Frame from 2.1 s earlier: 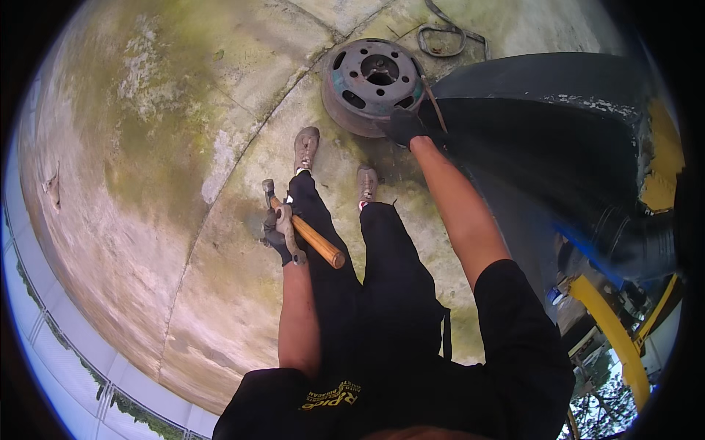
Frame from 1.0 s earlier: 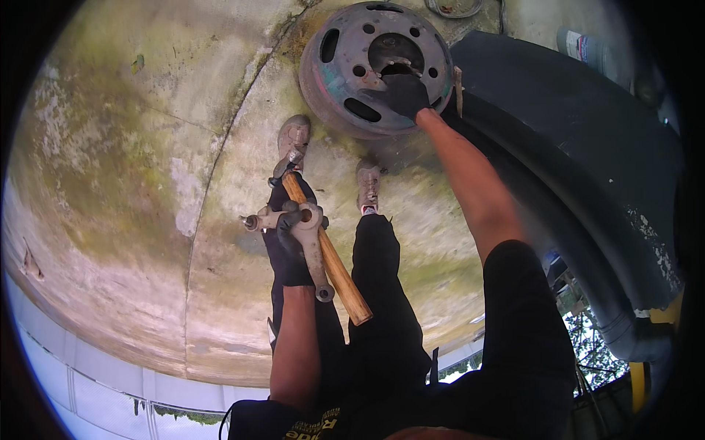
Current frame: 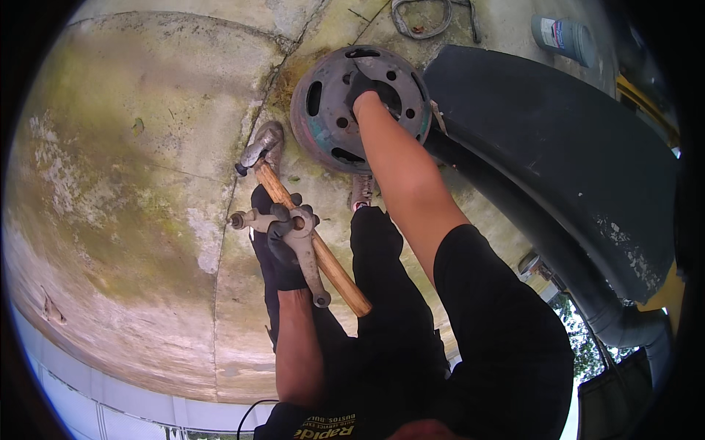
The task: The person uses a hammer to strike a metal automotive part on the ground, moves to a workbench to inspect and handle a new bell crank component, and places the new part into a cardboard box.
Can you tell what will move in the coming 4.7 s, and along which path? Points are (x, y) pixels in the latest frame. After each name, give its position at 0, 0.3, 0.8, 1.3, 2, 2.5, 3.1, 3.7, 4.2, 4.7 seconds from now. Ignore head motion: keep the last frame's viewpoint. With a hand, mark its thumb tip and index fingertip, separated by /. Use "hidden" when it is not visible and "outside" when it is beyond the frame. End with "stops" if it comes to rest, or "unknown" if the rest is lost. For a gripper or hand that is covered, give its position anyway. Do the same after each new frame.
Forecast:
rusty steel wheel rim: (360, 108) (352, 113) (374, 150) (390, 235) (437, 230) (448, 225) stops
wooden-handled ball-peen hammer: (305, 233) (292, 236) (317, 264) (339, 317) (376, 307) (424, 297) (446, 293) (451, 272) stops
old rusty bell crank arm: (297, 229) (278, 225) (303, 261) (328, 318) (373, 307) (422, 302) (440, 266) (431, 250) (438, 253) (437, 258)
left hand: (287, 227)/(283, 217) (268, 218)/(267, 209) (291, 254)/(289, 245) (317, 305)/(322, 299) (374, 304)/(371, 284) (424, 301)/(424, 295) (441, 268)/(443, 260) (434, 250)/(435, 245) (441, 258)/(435, 252) (443, 259)/(436, 253)
right hand: (346, 76)/(359, 69) (359, 80)/(352, 92) (418, 157)/(408, 148) (423, 246)/(409, 245) (454, 227)/(447, 225) (431, 274)/(418, 278) (452, 283)/(449, 284) (445, 275)/(443, 276) stops

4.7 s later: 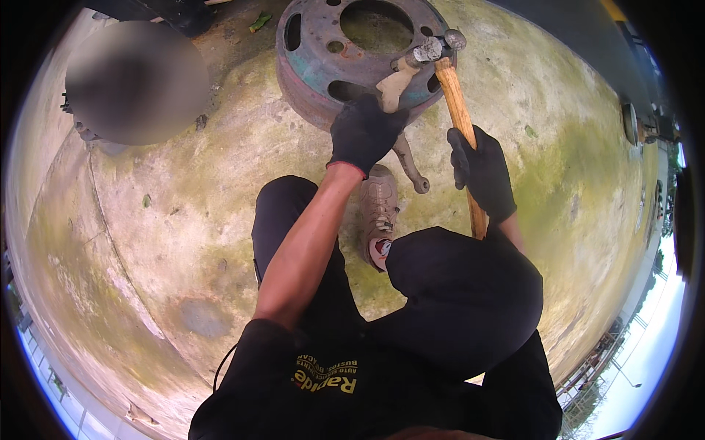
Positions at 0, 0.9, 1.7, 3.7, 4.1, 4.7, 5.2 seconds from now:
wooden-handled ball-peen hammer: (462, 123) (453, 121) (463, 118) (591, 142) (546, 130) (561, 133) (476, 175)
old rusty bell crank arm: (392, 119) (390, 118) (385, 112) (373, 129) (372, 130) (364, 131) (363, 140)
left hand: (403, 106)/(378, 112) (393, 97)/(377, 119) (390, 87)/(366, 96) (377, 111)/(368, 106) (379, 102)/(361, 112) (369, 106)/(356, 108) (369, 109)/(358, 129)
right hand: (451, 132)/(455, 149) (442, 131)/(444, 148) (442, 130)/(455, 144) (566, 98)/(547, 111) (533, 98)/(527, 117) (553, 101)/(536, 123) (468, 163)/(466, 181)

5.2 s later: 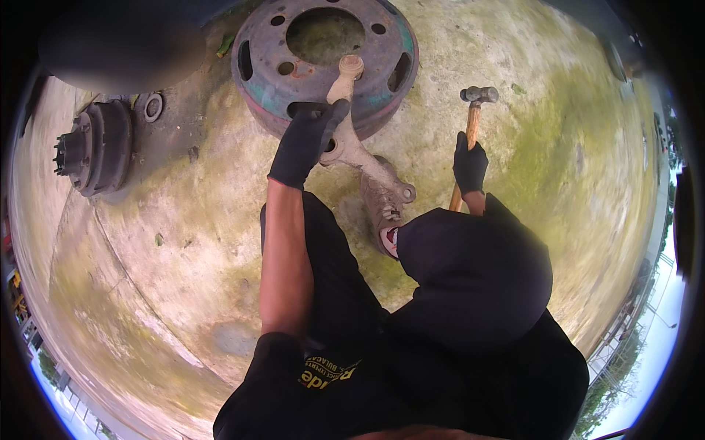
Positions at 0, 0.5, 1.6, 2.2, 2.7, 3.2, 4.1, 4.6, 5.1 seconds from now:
wooden-handled ball-peen hammer: (469, 143) (455, 158) (455, 158) (455, 158) (455, 158) (455, 158) (452, 204) outside (551, 373)
old rusty bell crank arm: (345, 137) (348, 157) (354, 161) (384, 173) (376, 164) (390, 177) (312, 189) outside hidden
left hand: (342, 106)/(338, 127) (358, 127)/(365, 149) (372, 143)/(366, 154) (399, 172)/(393, 176) (392, 154)/(389, 156) (404, 166)/(393, 175) (319, 151)/(314, 171) (164, 431)/outside unknown
right hand: (458, 134)/(461, 151) (450, 80)/(447, 67) (359, 79)/(358, 64) (382, 90)/(380, 70) (392, 93)/(402, 80) (405, 88)/(420, 97) (453, 207)/(456, 205) outside (550, 373)/(545, 378)

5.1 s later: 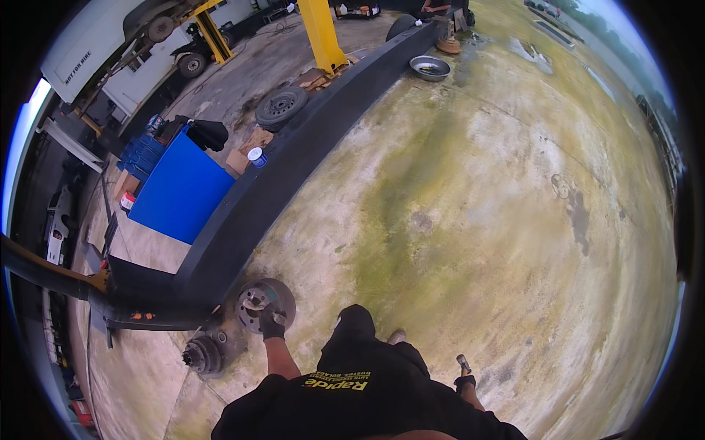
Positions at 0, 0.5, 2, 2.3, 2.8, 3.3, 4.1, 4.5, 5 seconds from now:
wooden-handled ball-peen hammer: (465, 376) (494, 190) (496, 28) (499, 29) (499, 18) (493, 9) (499, 3) (493, 0) (512, 28)
old rusty bell crank arm: (268, 311) (433, 156) (479, 38) (489, 40) (487, 34) (485, 24) (493, 12) (488, 8) (470, 10)
left hand: (263, 311)/(264, 309) (447, 144)/(447, 134) (485, 26)/(484, 27) (495, 29)/(495, 28) (493, 23)/(493, 26) (491, 13)/(491, 16) (496, 5)/(496, 6) (489, 1)/(490, 1) (470, 5)/(470, 4)
right hand: (454, 378)/(454, 382) (485, 180)/(488, 179) (486, 24)/(487, 26) (496, 25)/(501, 24) (494, 19)/(494, 18) (492, 10)/(491, 9) (496, 1)/(496, 3) outside/(491, 0) (507, 26)/(509, 27)

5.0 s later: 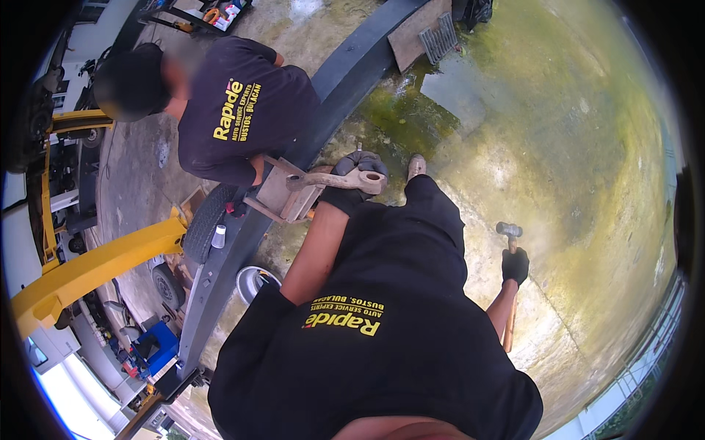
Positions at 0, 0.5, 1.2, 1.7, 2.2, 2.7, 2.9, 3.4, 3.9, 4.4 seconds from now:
wooden-handled ball-peen hammer: (512, 275) (495, 90) hidden hidden outside outside outside outside outside (159, 3)
old rusty bell crank arm: (355, 179) (368, 99) (304, 2) (284, 37) (261, 46) (246, 72) (248, 78) (238, 93) hidden hidden
left hand: (366, 152)/(357, 160) (375, 51)/(375, 50) outside (259, 17)/(260, 12) (235, 13)/(231, 16) (227, 43)/(218, 39) (236, 50)/(229, 43) (239, 58)/(244, 55) (210, 51)/(221, 52) (203, 49)/(213, 49)
right hand: (508, 249)/(513, 254) (488, 95)/(496, 98) (491, 79)/(498, 84) (441, 39)/(448, 40) outside outside outside outside outside (157, 4)/(163, 2)

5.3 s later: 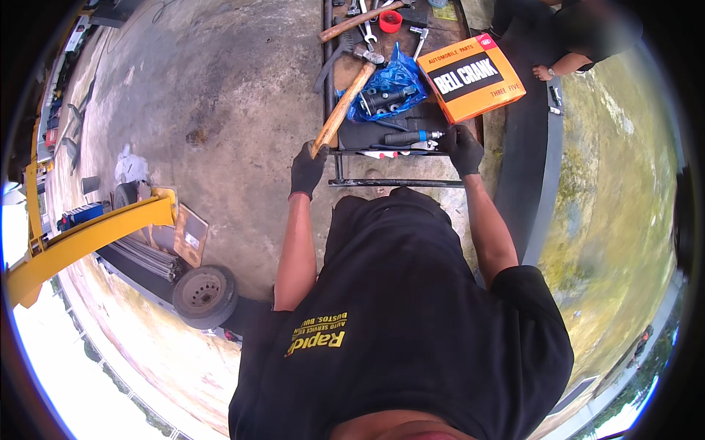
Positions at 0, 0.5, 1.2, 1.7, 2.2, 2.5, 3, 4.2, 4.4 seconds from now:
left hand: (326, 143)/(316, 143) (345, 157)/(317, 141) (307, 190)/(309, 192) (314, 240)/(321, 243) (305, 229)/(313, 231) (302, 235)/(309, 236) (278, 247)/(286, 247) (270, 269)/(277, 269) (255, 259)/(263, 259)
right hand: (452, 128)/(455, 127) (449, 128)/(452, 127) (450, 128)/(453, 127) (452, 128)/(454, 127) (453, 127)/(455, 126) (459, 127)/(459, 128) (422, 121)/(428, 124) (438, 110)/(444, 118) (436, 111)/(443, 117)

